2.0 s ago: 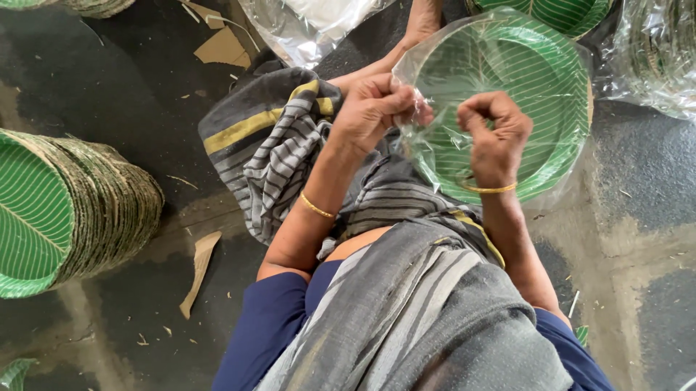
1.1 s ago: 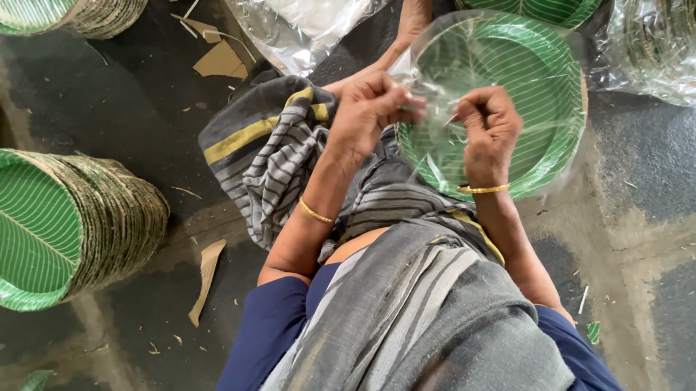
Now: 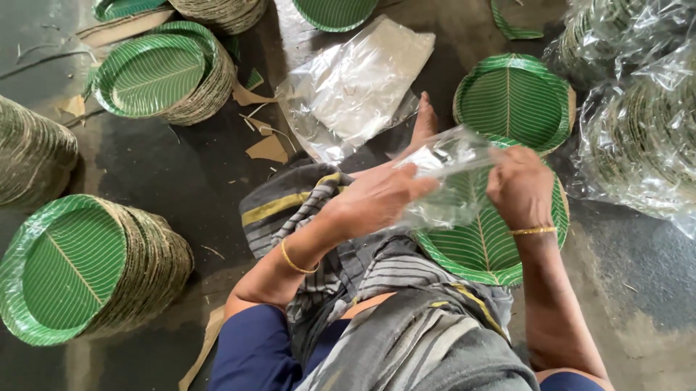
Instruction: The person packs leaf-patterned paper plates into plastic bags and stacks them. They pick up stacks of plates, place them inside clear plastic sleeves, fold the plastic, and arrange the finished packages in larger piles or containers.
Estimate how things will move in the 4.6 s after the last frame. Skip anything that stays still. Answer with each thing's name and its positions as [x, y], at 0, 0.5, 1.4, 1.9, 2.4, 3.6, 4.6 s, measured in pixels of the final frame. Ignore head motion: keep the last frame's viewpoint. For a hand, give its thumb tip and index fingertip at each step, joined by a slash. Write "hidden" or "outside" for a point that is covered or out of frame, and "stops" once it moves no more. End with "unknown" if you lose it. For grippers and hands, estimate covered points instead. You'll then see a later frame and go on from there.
clear plastic bag: [448, 176] [546, 80] [492, 124] [492, 143] [473, 211] [690, 181] hidden
stack of green leaf-patterned plates: [487, 217] [487, 217] [487, 217] [487, 217] [487, 234] outside hidden
left hand: [421, 190]/[430, 140] [435, 105]/[450, 74] [429, 151]/[434, 143] [436, 163]/[432, 156] [404, 255]/[399, 247] [385, 229]/[383, 225] [278, 209]/[272, 210]
right hand: [498, 170]/[483, 151] [618, 150]/[635, 142] [551, 193]/[546, 183] [559, 195]/[552, 157] [548, 263]/[554, 261] outside [409, 218]/[408, 211]

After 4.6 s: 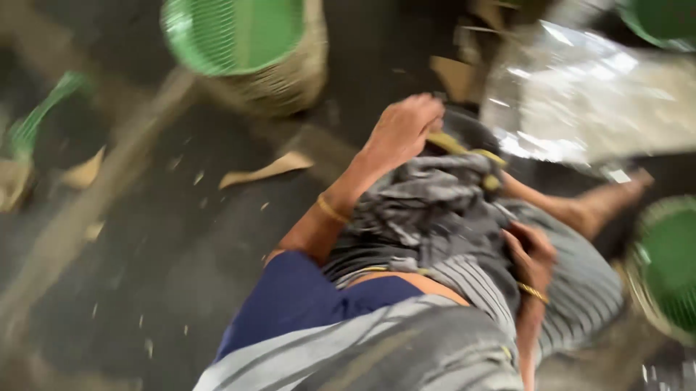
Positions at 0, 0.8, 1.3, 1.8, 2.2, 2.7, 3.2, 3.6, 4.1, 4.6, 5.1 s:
stack of green leaf-patterned plates: [234, 22] [203, 56] [567, 162] [631, 184] [680, 334] [606, 348] outside outside outside outside [655, 345]
small bunch of green leaf-patterned plates: [672, 266] [672, 266] [672, 266] [672, 266] [672, 266] [672, 266] outside outside [633, 269] [620, 265] [646, 280]
left hand: [437, 124]/[432, 119] [271, 43]/[266, 27] [577, 222]/[584, 213] [570, 228]/[611, 216] [545, 249]/[562, 260] [637, 262]/[683, 268] [663, 287]/[667, 288] outside [624, 326]/[633, 327] [607, 322]/[623, 322] [611, 311]/[648, 314]
right hand: [513, 233]/[518, 227] [525, 236]/[528, 229] [649, 230]/[650, 173] [574, 216]/[660, 182] outside outside outside outside [664, 348]/[684, 343] [666, 344]/[674, 332] [612, 354]/[629, 360]

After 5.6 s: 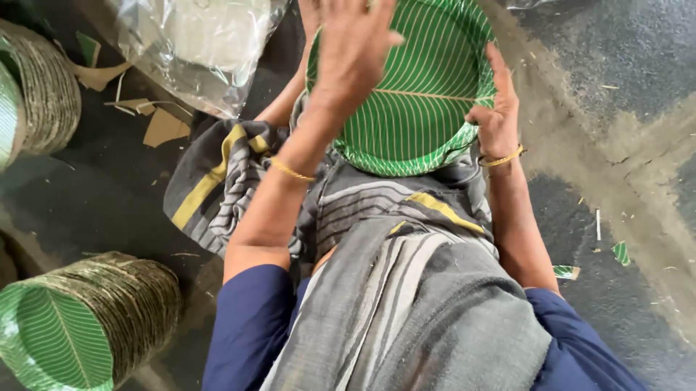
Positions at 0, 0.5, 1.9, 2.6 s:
stack of green leaf-patterned plates: [405, 87] [397, 79] [375, 73] [380, 77]
small bunch of green leaf-patterned plates: [402, 85] [397, 77] [375, 71] [379, 75]
right hand: [476, 114]/[488, 46] [467, 60]/[469, 57] [444, 92]/[452, 90] [455, 85]/[460, 94]

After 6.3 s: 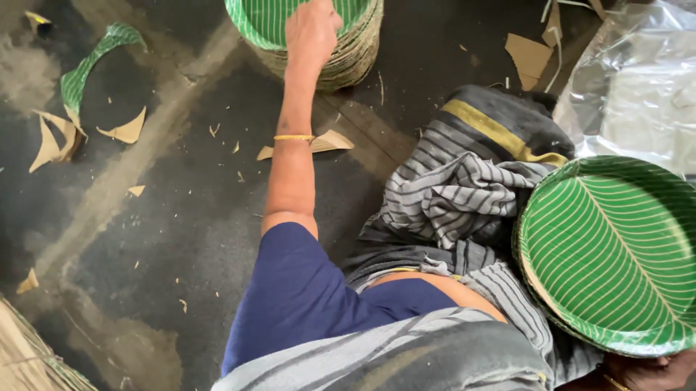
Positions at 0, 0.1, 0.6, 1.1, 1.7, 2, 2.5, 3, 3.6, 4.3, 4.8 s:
stack of green leaf-patterned plates: [620, 255] [618, 254] [610, 252] [609, 272] outside outside outside outside outside stops
bunch of green leaf-patterned plates: [296, 13] [296, 14] outside outside outside outside outside outside [688, 253] [682, 252] [688, 254]
left hand: [333, 23]/[327, 15] [338, 34]/[328, 25] [384, 21]/[392, 16] [555, 323]/[564, 318] [653, 316]/[685, 301] [648, 294]/[684, 283] [630, 279]/[664, 283] [619, 250]/[672, 245] [636, 294]/[665, 272] [624, 276]/[650, 274] [638, 288]/[654, 267]
right hand: outside/[687, 320] [688, 349]/[673, 325] [665, 351]/[659, 330] [661, 371]/[664, 352] outside outside outside [632, 290]/outside [595, 291]/outside [603, 296]/outside [596, 299]/outside

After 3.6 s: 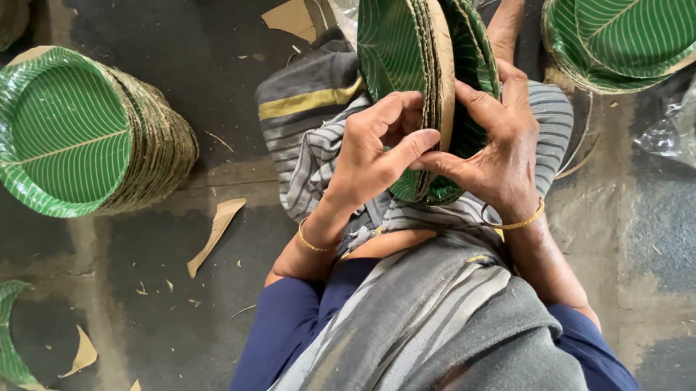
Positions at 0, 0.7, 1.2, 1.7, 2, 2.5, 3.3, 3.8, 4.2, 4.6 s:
stack of green leaf-patterned plates: [470, 92] [472, 95] [473, 95] [476, 97] [457, 88] [551, 138] [554, 151] [561, 140] [564, 136] [559, 131]
bunch of green leaf-patterned plates: [408, 87] [408, 88] [408, 87] [413, 88] [387, 61] [480, 72] [556, 151] [562, 139] [565, 135] [560, 130]
left hand: [430, 136]/[430, 104] [418, 131]/[427, 114] [424, 132]/[418, 109] [408, 127]/[415, 104] [387, 121]/[373, 81] [465, 126]/[471, 92] [490, 120]/[493, 112] [490, 114]/[486, 106] [448, 17]/[441, 3] outside
right hand: [414, 158]/[452, 80] [422, 156]/[451, 84] [420, 163]/[457, 87] [439, 146]/[463, 85] [436, 129]/[468, 70] [593, 169]/[625, 121] [590, 191]/[608, 169] [492, 112]/[546, 71] [493, 106]/[543, 71] [492, 102]/[542, 69]

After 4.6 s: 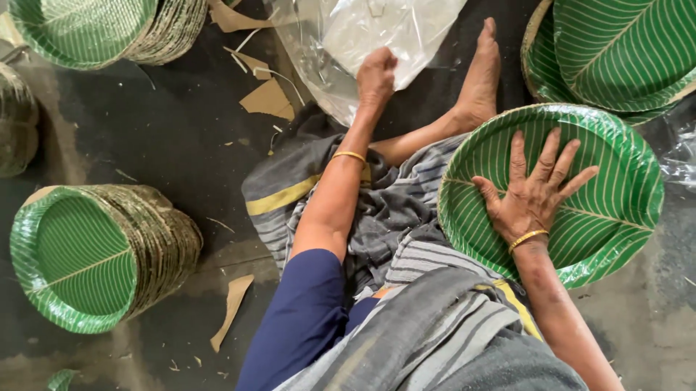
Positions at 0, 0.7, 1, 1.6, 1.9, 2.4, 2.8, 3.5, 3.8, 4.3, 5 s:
stack of green leaf-patterned plates: [550, 195] [576, 208] stops
bunch of green leaf-patterned plates: [550, 195] [576, 208] stops
clear plastic bag: [353, 49] [537, 175] [531, 188] [564, 197] [550, 203] [545, 206] [553, 201] [526, 209] [523, 203] [553, 195] [544, 192]
clear plastic bag: hidden [526, 178] [521, 187] [567, 206] [562, 216] [560, 220] [567, 215] [424, 111] [386, 134] stops
left hand: [393, 57]/[390, 62] [555, 241]/[568, 192] [526, 263]/[541, 250] [451, 236]/[474, 229] [525, 259]/[542, 252] [504, 276]/[513, 272] [543, 229]/[537, 207] [368, 97]/[374, 99] [527, 226]/[522, 212] [533, 249]/[528, 237] [463, 116]/[461, 124]
right hand: [473, 177]/[518, 133] [596, 232]/[566, 190] [663, 216]/[607, 198] [612, 225]/[613, 227] [553, 257]/[547, 255] [588, 202]/[576, 196] [538, 205]/[540, 206] [587, 218]/[592, 220] [583, 215]/[580, 217] [562, 212]/[573, 220] [584, 225]/[587, 229]

